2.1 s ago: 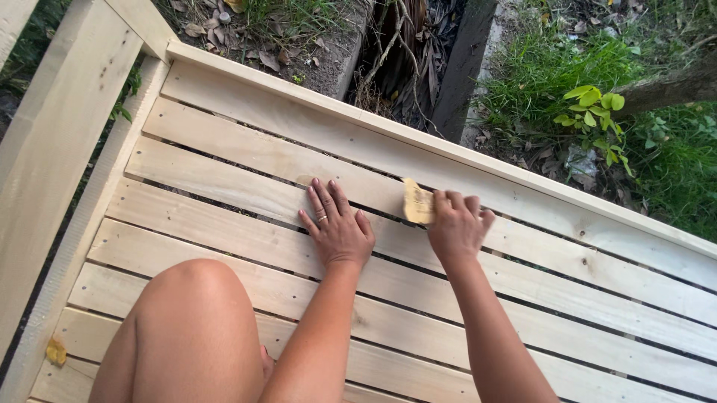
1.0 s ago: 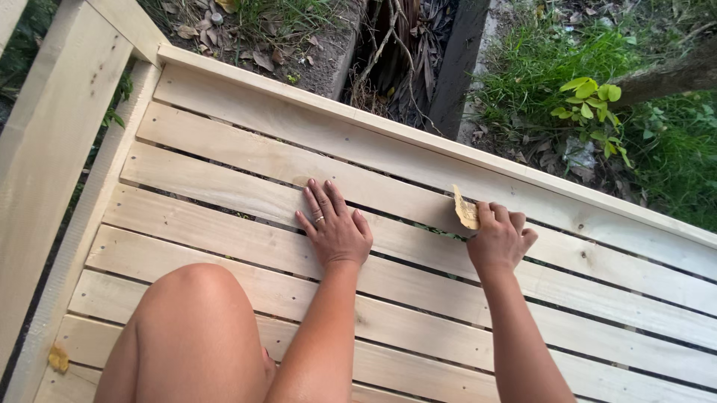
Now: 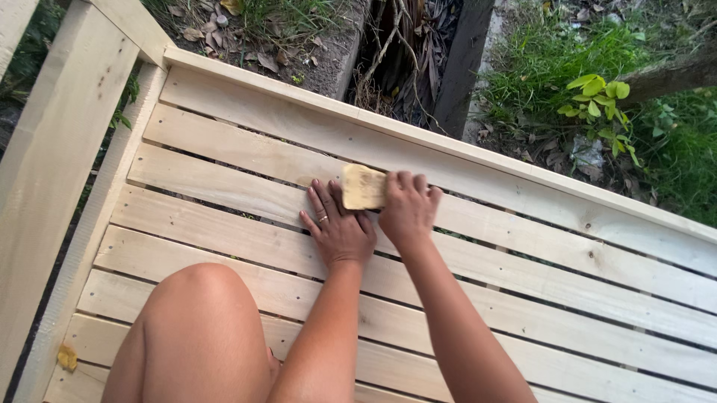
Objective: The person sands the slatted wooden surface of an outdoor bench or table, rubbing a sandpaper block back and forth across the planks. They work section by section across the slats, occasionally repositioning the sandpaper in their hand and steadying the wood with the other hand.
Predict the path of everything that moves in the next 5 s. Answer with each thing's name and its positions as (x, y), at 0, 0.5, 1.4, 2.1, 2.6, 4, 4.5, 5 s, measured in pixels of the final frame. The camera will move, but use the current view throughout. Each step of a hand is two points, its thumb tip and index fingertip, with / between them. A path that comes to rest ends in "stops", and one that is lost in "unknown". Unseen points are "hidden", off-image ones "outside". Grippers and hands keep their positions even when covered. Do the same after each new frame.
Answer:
tan sandpaper sheet: (366, 188) (360, 184) (350, 180) (344, 176) (441, 165) (421, 173) (422, 157) (433, 144)
left hand: (361, 210)/(331, 182) (367, 211)/(333, 179) (365, 214)/(335, 184) (365, 214)/(334, 183) (366, 213)/(334, 182) (335, 206)/(316, 172) (457, 204)/(446, 159) (462, 149)/(457, 128)
right hand: (392, 205)/(393, 178) (377, 194)/(373, 169) (385, 192)/(372, 174) (376, 189)/(360, 168) (432, 180)/(440, 152) (440, 206)/(448, 183) (515, 276)/(543, 264) (503, 257)/(533, 247)

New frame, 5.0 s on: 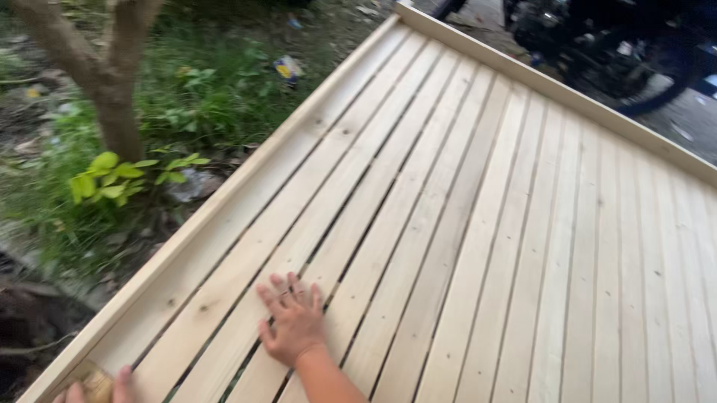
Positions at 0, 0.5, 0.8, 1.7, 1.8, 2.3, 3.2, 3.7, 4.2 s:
tan sandpaper sheet: (90, 383) (166, 300) (135, 343) (107, 369) outside (234, 221) (204, 258) outside outside
left hand: (121, 336)/(86, 340) (222, 283)/(221, 277) (205, 327)/(185, 302) (181, 352)/(165, 331) (156, 392)/(132, 376) (271, 233)/(266, 208) (252, 273)/(243, 243) (194, 335)/(190, 332) (213, 308)/(216, 297)
right hand: (262, 324)/(263, 285) (244, 326)/(247, 285) (270, 330)/(273, 285) (291, 314)/(291, 275) (279, 300)/(286, 266) (280, 297)/(295, 259) (274, 297)/(290, 259) (270, 300)/(286, 261) (264, 305)/(281, 264)

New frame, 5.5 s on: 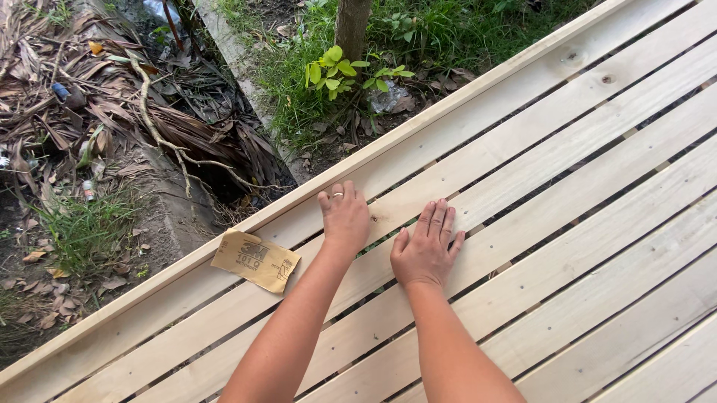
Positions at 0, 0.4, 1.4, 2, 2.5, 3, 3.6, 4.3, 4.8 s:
tan sandpaper sheet: (255, 260) (255, 260) (255, 260) (311, 220) (347, 190) (388, 162) (349, 190) (285, 228) (376, 164)
left hand: (354, 212)/(355, 201) (370, 210)/(371, 202) (357, 189)/(352, 191) (359, 237)/(349, 225) (374, 221)/(372, 201) (409, 198)/(408, 176) (375, 231)/(372, 202) (309, 245)/(301, 215) (387, 198)/(392, 177)

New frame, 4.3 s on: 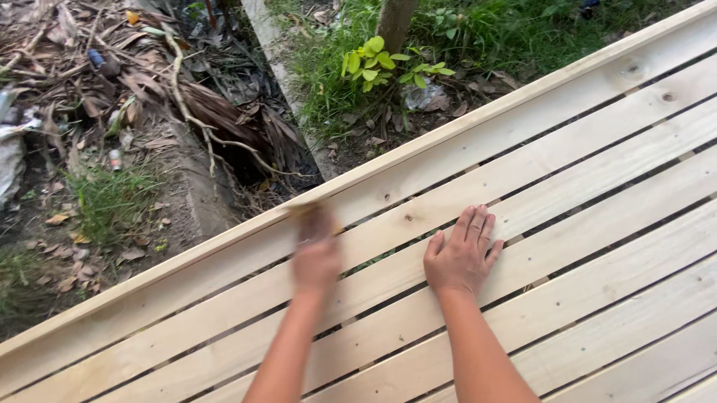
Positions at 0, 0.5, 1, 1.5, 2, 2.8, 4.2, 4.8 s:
tan sandpaper sheet: (311, 217) (410, 162) (427, 162) (352, 200) (362, 198) (404, 174) (357, 201) (384, 186)
left hand: (331, 236)/(326, 206) (413, 197)/(421, 177) (436, 203)/(444, 177) (372, 238)/(373, 215) (370, 235)/(376, 215) (415, 212)/(420, 194) (389, 229)/(386, 221) (403, 216)/(403, 202)

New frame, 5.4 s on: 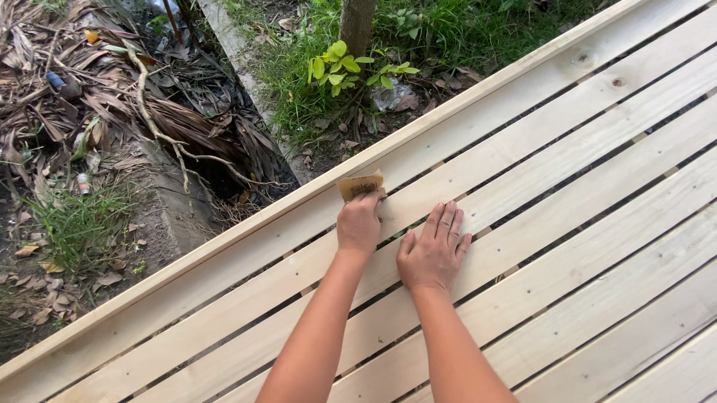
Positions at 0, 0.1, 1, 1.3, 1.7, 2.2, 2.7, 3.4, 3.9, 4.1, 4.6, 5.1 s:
tan sandpaper sheet: (362, 189) (365, 184) (382, 171) (363, 183) (356, 187) (355, 186) (386, 174) (363, 191) (328, 216) (320, 219) (312, 228) (298, 241)
left hand: (380, 201)/(384, 192) (380, 199)/(389, 188) (389, 194)/(398, 186) (376, 203)/(385, 199) (380, 202)/(386, 199) (378, 205)/(385, 201) (404, 189)/(407, 191) (374, 212)/(388, 203) (335, 237)/(349, 222) (333, 237)/(346, 223) (326, 243)/(334, 230) (307, 255)/(316, 241)

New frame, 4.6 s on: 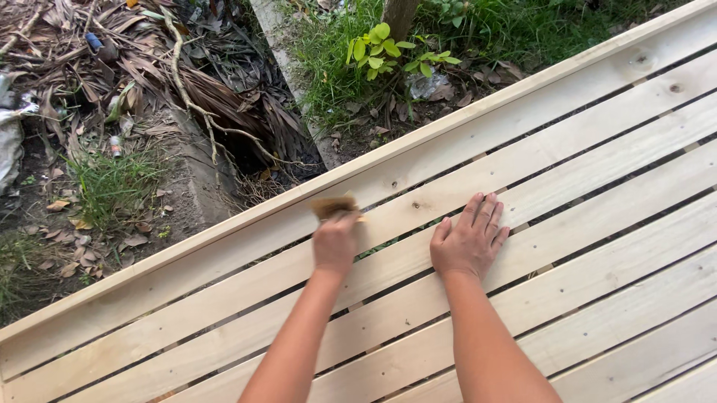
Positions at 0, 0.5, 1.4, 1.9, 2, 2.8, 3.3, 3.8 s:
tan sandpaper sheet: (335, 209) (320, 220) (332, 214) (346, 201) (353, 198) (412, 163) (319, 209) (320, 218)
left hand: (348, 225)/(358, 213) (329, 235)/(340, 222) (344, 229)/(355, 216) (357, 219)/(368, 208) (364, 215)/(376, 204) (423, 188)/(433, 181) (367, 226)/(359, 214) (409, 190)/(415, 187)

